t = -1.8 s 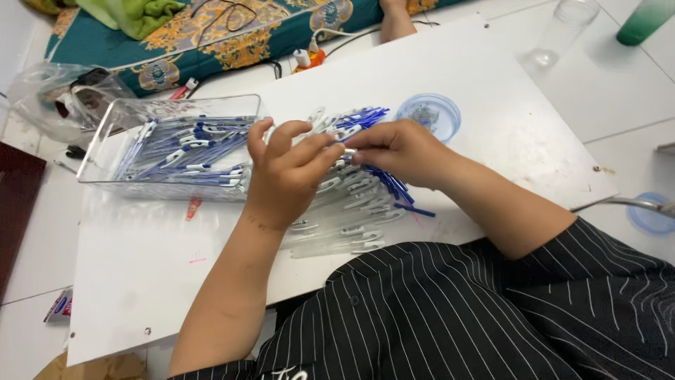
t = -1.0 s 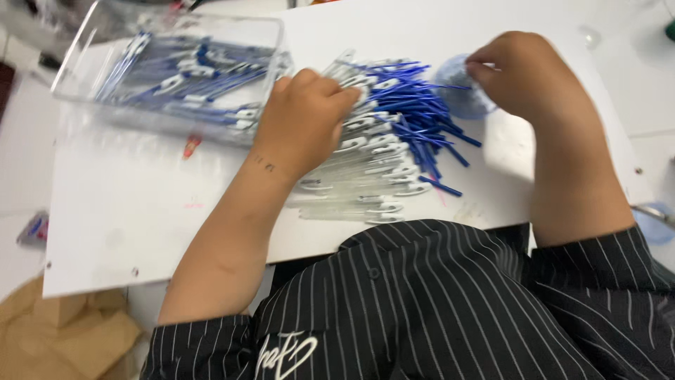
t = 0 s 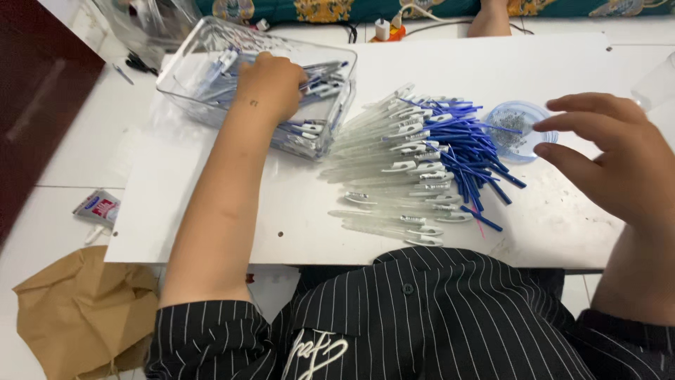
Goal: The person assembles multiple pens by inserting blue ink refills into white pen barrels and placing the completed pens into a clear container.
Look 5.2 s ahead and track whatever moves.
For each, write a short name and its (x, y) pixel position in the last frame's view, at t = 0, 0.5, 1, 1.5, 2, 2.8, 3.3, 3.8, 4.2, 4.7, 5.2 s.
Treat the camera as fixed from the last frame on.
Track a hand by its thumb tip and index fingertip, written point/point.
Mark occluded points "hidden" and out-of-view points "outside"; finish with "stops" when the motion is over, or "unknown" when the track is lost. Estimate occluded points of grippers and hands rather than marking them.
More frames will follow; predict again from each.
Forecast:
clear pen barrel with white clip: hidden (430, 109) (427, 109) (427, 120) (427, 121) (427, 117) (401, 106) (410, 118) (412, 118) (396, 109) (384, 94)
blue ink refill: hidden (443, 108) (437, 108) (437, 118) (436, 120) (439, 115) hidden hidden hidden hidden hidden
left hand: (291, 92)/(301, 92) (392, 132)/(423, 107) (398, 120)/(419, 110) (404, 127)/(421, 118) (410, 124)/(411, 124) (401, 119)/(413, 121) (375, 118)/(391, 111) (371, 118)/(404, 116) (370, 113)/(405, 116) (362, 108)/(389, 106) (358, 98)/(381, 94)
right hand: (538, 149)/(537, 129) (498, 109)/(488, 99) (487, 101)/(486, 102) (489, 100)/(485, 110) (491, 102)/(486, 115) (501, 94)/(513, 127) (478, 108)/(483, 122) (448, 145)/(448, 129) (449, 139)/(449, 137) (467, 143)/(468, 138) (501, 136)/(498, 128)

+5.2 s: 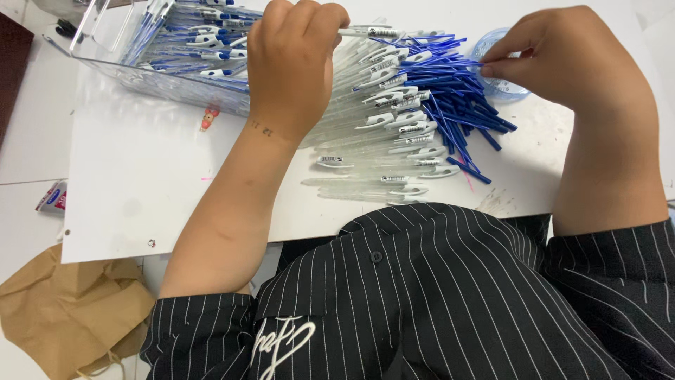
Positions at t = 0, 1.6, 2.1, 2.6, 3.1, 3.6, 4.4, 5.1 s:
clear pen barrel with white clip: (344, 31) (401, 95) (364, 82) hidden hidden hidden hidden hidden
clear pen barrel with white clip: hidden hidden hidden hidden (232, 45) (240, 13) (373, 70) (353, 56)
blue ink refill: hidden hidden hidden hidden (240, 42) (245, 8) (384, 70) (431, 38)
left hand: (313, 39)/(340, 30) (400, 100)/(402, 90) (350, 97)/(354, 80) (233, 33)/(242, 23) (240, 44)/(239, 36) (251, 13)/(255, 3) (375, 84)/(367, 84) (353, 63)/(346, 66)
right hand: (486, 71)/(483, 61) (446, 92)/(425, 83) (545, 37)/(537, 41) (546, 9)/(549, 17) (507, 29)/(511, 28) (480, 32)/(481, 11) (433, 70)/(427, 67) (500, 23)/(491, 55)

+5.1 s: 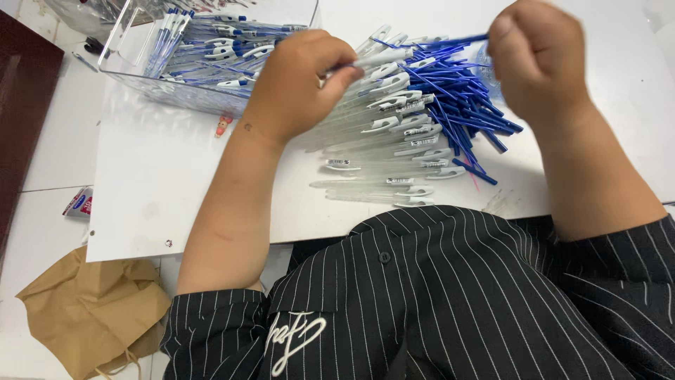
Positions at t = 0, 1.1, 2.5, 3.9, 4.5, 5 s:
clear pen barrel with white clip: (359, 63) (381, 79) (367, 67) hidden hidden hidden
left hand: (358, 70)/(352, 73) (353, 51)/(371, 67) (354, 52)/(363, 62) (268, 31)/(261, 31) (260, 57)/(261, 60) (388, 80)/(388, 67)
right hand: (502, 27)/(494, 59) (422, 92)/(423, 85) (431, 95)/(427, 64) (511, 50)/(522, 55) (498, 44)/(503, 46) (441, 66)/(435, 56)

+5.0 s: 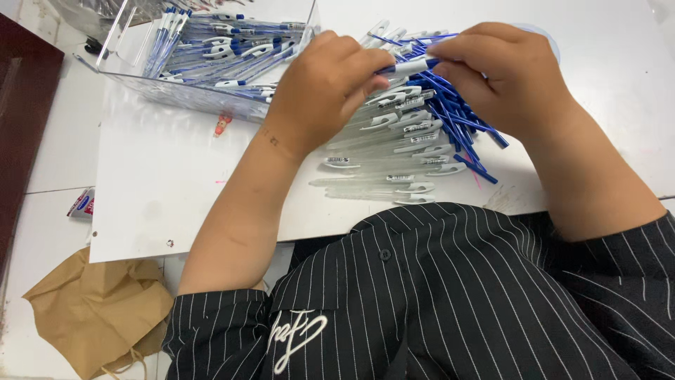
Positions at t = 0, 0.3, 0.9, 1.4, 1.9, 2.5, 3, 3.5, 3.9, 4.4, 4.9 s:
clear pen barrel with white clip: (384, 71) (386, 73) (365, 63) (322, 37) (318, 43) (341, 61) (339, 52) (378, 66) (369, 68) hidden hidden
blue ink refill: (389, 70) (392, 72) (419, 57) (441, 24) hidden hidden hidden hidden hidden hidden hidden
left hand: (385, 76)/(386, 63) (370, 78)/(387, 63) (357, 60)/(370, 54) (311, 43)/(325, 37) (308, 49)/(324, 43) (324, 62)/(344, 58) (325, 57)/(344, 47) (361, 52)/(390, 55) (366, 75)/(370, 66) (328, 39)/(324, 34) (269, 83)/(267, 66)
right hand: (439, 61)/(433, 51) (442, 63)/(441, 64) (482, 46)/(472, 69) (517, 23)/(507, 42) (488, 55)/(478, 71) (453, 72)/(456, 70) (457, 70)/(455, 64) (415, 91)/(407, 72) (478, 39)/(474, 38) (526, 44)/(519, 35) (490, 52)/(491, 53)

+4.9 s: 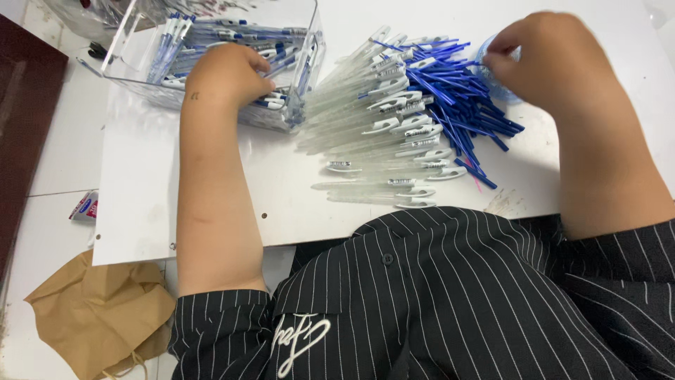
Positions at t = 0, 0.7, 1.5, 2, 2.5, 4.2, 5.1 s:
clear pen barrel with white clip: hidden hidden (232, 29) (389, 62) (398, 58) (332, 24) (347, 48)
blue ink refill: hidden hidden (238, 27) (395, 61) (405, 57) (415, 7) hidden
blue pen plunger: hidden hidden (273, 20) (437, 59) (444, 56) (504, 15) hidden
left hand: (271, 88)/(268, 71) (265, 91)/(266, 76) (216, 37)/(225, 30) (359, 68)/(366, 62) (361, 57)/(371, 60) (309, 39)/(315, 32) (322, 54)/(330, 50)
right hand: (489, 57)/(490, 57) (482, 53)/(483, 43) (480, 29)/(484, 33) (454, 51)/(455, 49) (467, 49)/(467, 55) (549, 14)/(545, 32) (468, 66)/(466, 65)

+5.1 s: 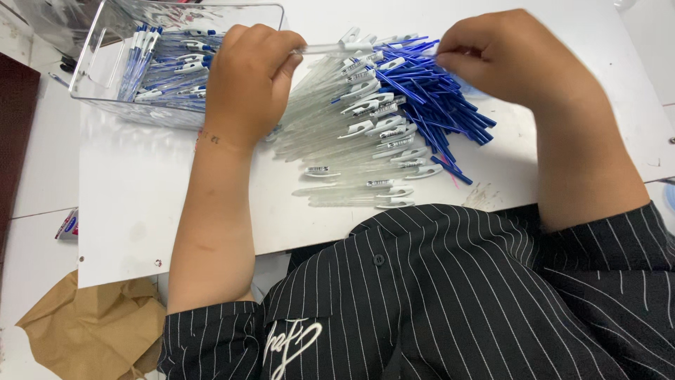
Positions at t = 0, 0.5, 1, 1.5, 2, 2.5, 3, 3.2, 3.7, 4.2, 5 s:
clear pen barrel with white clip: (317, 49) (316, 45) (347, 67) (349, 67) (356, 58) (353, 67) (354, 53) (351, 87) (353, 104) hidden hidden
left hand: (292, 56)/(300, 52) (293, 54)/(300, 48) (315, 52)/(345, 52) (324, 55)/(348, 56) (318, 54)/(342, 49) (316, 53)/(346, 58) (318, 57)/(337, 48) (336, 98)/(344, 87) (323, 82)/(315, 84) (258, 92)/(253, 72) (265, 96)/(251, 100)
right hand: (442, 60)/(440, 58) (442, 87)/(443, 83) (400, 80)/(391, 69) (396, 91)/(387, 80) (405, 69)/(405, 50) (399, 89)/(389, 68) (428, 58)/(423, 57) (477, 36)/(470, 35) (499, 43)/(487, 46) (485, 41)/(486, 39) (468, 44)/(465, 34)

